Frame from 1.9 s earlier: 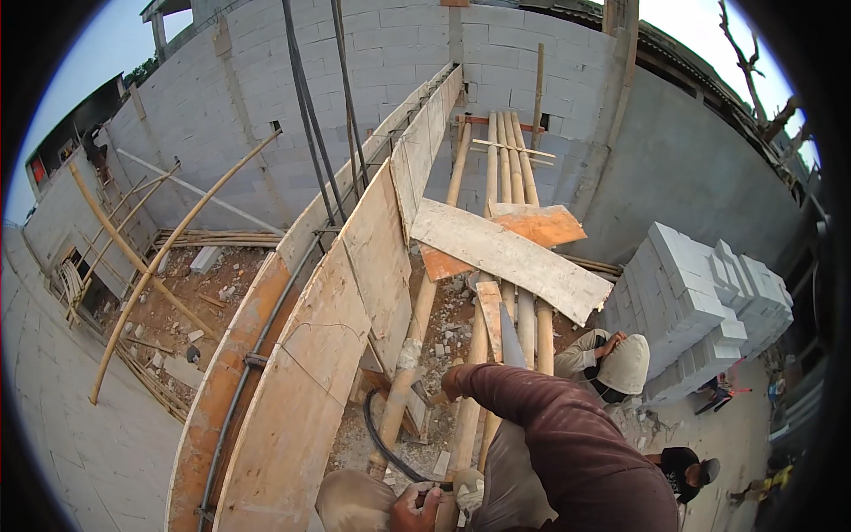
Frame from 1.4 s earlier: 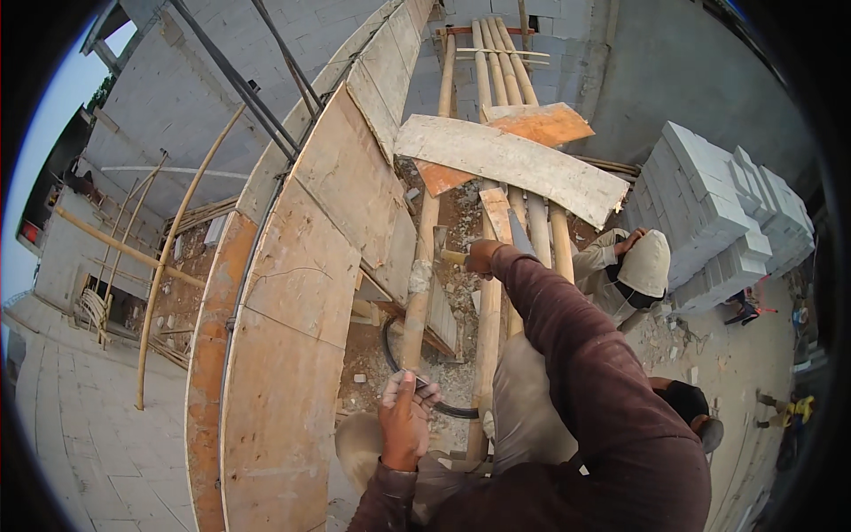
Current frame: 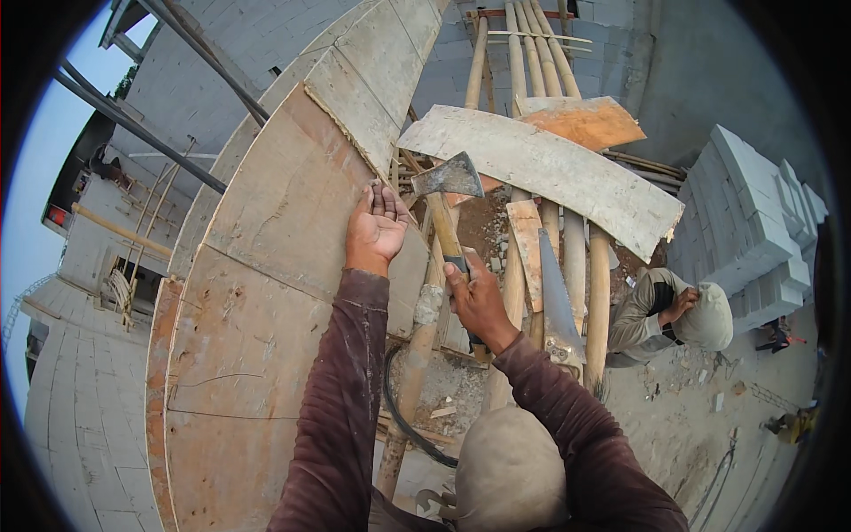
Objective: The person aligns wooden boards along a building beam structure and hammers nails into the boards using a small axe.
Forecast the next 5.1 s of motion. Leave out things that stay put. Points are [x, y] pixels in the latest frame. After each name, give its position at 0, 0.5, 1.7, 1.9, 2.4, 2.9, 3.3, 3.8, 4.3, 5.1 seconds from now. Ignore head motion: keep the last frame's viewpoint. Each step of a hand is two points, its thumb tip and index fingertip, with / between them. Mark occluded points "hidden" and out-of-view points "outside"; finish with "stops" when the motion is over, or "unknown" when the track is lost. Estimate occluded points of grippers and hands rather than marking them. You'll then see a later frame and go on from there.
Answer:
small axe with wooden handle: [444, 226] [406, 218] [416, 241] [412, 252] [409, 237] [439, 216] [409, 220] [467, 213] [477, 227] [436, 268]
left hand: [364, 187]/[371, 183] [364, 188]/[371, 185] [295, 122]/[255, 117] [300, 123]/[260, 127] [318, 86]/[288, 88] [315, 84]/[281, 89] stops
right hand: [444, 267]/[449, 258] [416, 255]/[424, 236] [414, 284]/[426, 273] [410, 296]/[422, 283] [412, 278]/[422, 269] [428, 256]/[436, 241] [408, 260]/[419, 254] [440, 257]/[446, 250] [425, 262]/[430, 262] [425, 310]/[434, 307]

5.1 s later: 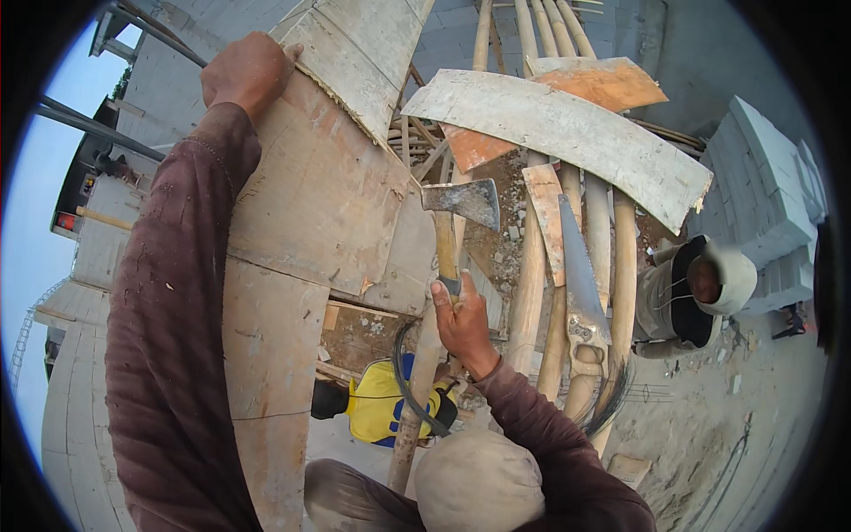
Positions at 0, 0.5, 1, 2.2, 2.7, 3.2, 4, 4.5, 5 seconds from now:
small axe with wooden handle: [445, 239] [530, 388] [547, 300] [411, 286] [187, 183] [217, 200] [275, 105] [263, 80] hidden
small bunch of metal nails: hidden [423, 24] [435, 485] hidden hidden hidden hidden hidden hidden
left hand: [294, 49]/[257, 60] [414, 51]/[374, 47] [448, 501]/[444, 476] [348, 501]/[360, 498] outside [209, 530]/[189, 512] [182, 531]/[175, 516] outside outside
right hand: [435, 287]/[445, 283] [526, 422]/[539, 413] [551, 354]/[561, 342] [370, 320]/[387, 318] [190, 235]/[224, 182] [227, 236]/[237, 219] [277, 156]/[306, 132] [277, 121]/[320, 99] [276, 95]/[297, 79]

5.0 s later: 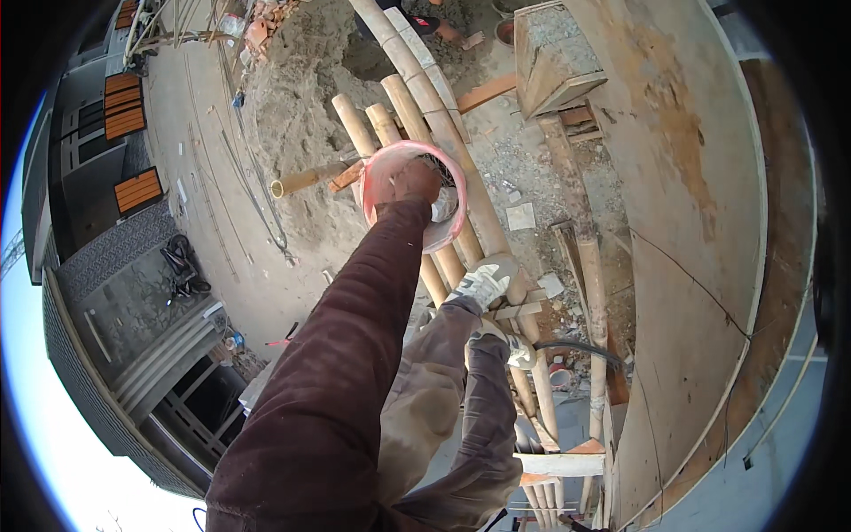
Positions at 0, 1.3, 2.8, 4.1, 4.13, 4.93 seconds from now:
small axe with wooden handle: hidden outside [609, 520] outside outside outside
small bunch of metal nails: hidden hidden [675, 495] [646, 462] stops
left hand: [434, 168]/[422, 171] [458, 257]/[447, 265] [675, 502]/[677, 489] [647, 464]/[647, 459] [647, 462]/[646, 457] [650, 446]/[646, 442]
right hand: [608, 530]/[607, 528] [605, 520]/[603, 517] [600, 523]/[601, 518] outside outside outside

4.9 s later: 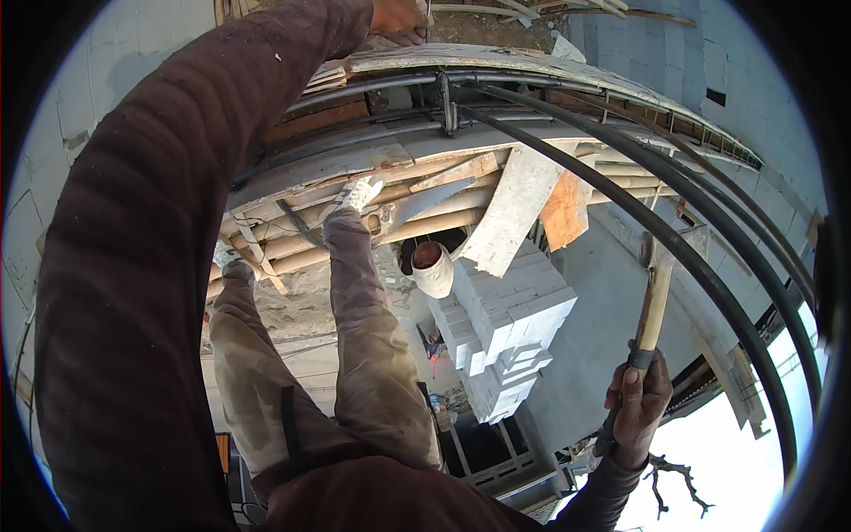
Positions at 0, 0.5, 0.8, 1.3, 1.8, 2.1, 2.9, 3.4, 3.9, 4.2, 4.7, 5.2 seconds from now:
small axe with wooden handle: [653, 306] [500, 305] outside outside outside outside outside outside outside outside outside outside
small bunch of metal nails: [412, 32] [396, 33] hidden hidden hidden hidden hidden hidden [349, 60] hidden hidden hidden
left hand: [418, 27]/[419, 33] [406, 27]/[401, 33] [407, 30]/[402, 36] [407, 37]/[401, 42] [389, 37]/[385, 41] [399, 42]/[394, 44] [404, 44]/[396, 47] [389, 29]/[375, 29] [362, 86]/[330, 58] [374, 87]/[357, 61] [377, 88]/[349, 75] [386, 88]/[359, 73]
right hand: [632, 369]/[630, 350] [490, 404]/[510, 342] [485, 178]/[540, 90] outside [446, 7]/[450, 7] outside outside outside [474, 2]/[472, 3] [469, 8]/[467, 8] outside [476, 7]/[479, 11]

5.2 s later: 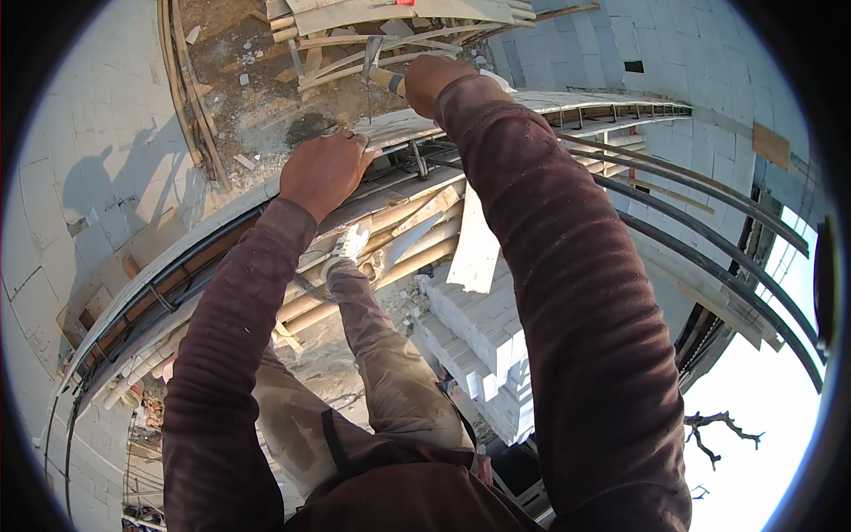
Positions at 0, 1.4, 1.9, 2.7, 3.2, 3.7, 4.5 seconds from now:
small axe with wooden handle: [383, 77] outside [378, 98] [400, 5] [375, 99] [375, 81] [364, 60]
right hand: [420, 87]/[422, 87] [424, 71]/[426, 70] [414, 99]/[420, 98] [417, 70]/[423, 68] [408, 83]/[414, 81] [406, 80]/[416, 80] [400, 88]/[402, 82]

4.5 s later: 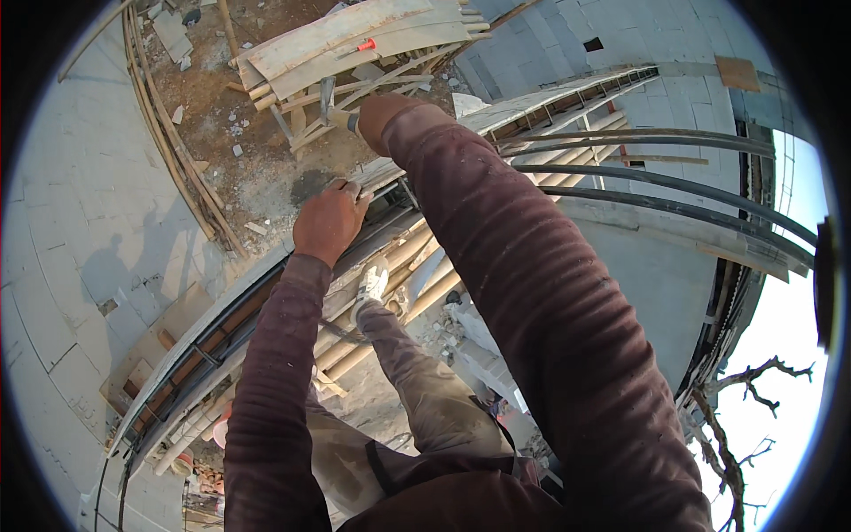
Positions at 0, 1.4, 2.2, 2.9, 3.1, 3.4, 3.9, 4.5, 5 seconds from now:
small axe with wooden handle: [340, 118] [410, 242] [404, 224] [406, 210] [402, 219] [394, 340] [379, 361] [309, 382] [253, 453]
left hand: [369, 199]/[352, 193] [349, 189]/[342, 175] [347, 187]/[329, 183] [339, 187]/[323, 183] [338, 187]/[322, 186] [370, 202]/[359, 176] [524, 445]/[528, 422] [265, 455]/[267, 451] [265, 450]/[272, 442]
right hand: [377, 136]/[378, 129] [409, 320]/[427, 288] [411, 283]/[423, 241] [408, 284]/[424, 242] [402, 299]/[423, 258] [399, 388]/[415, 363] [393, 402]/[403, 386] [339, 402]/[338, 382] [279, 467]/[270, 447]

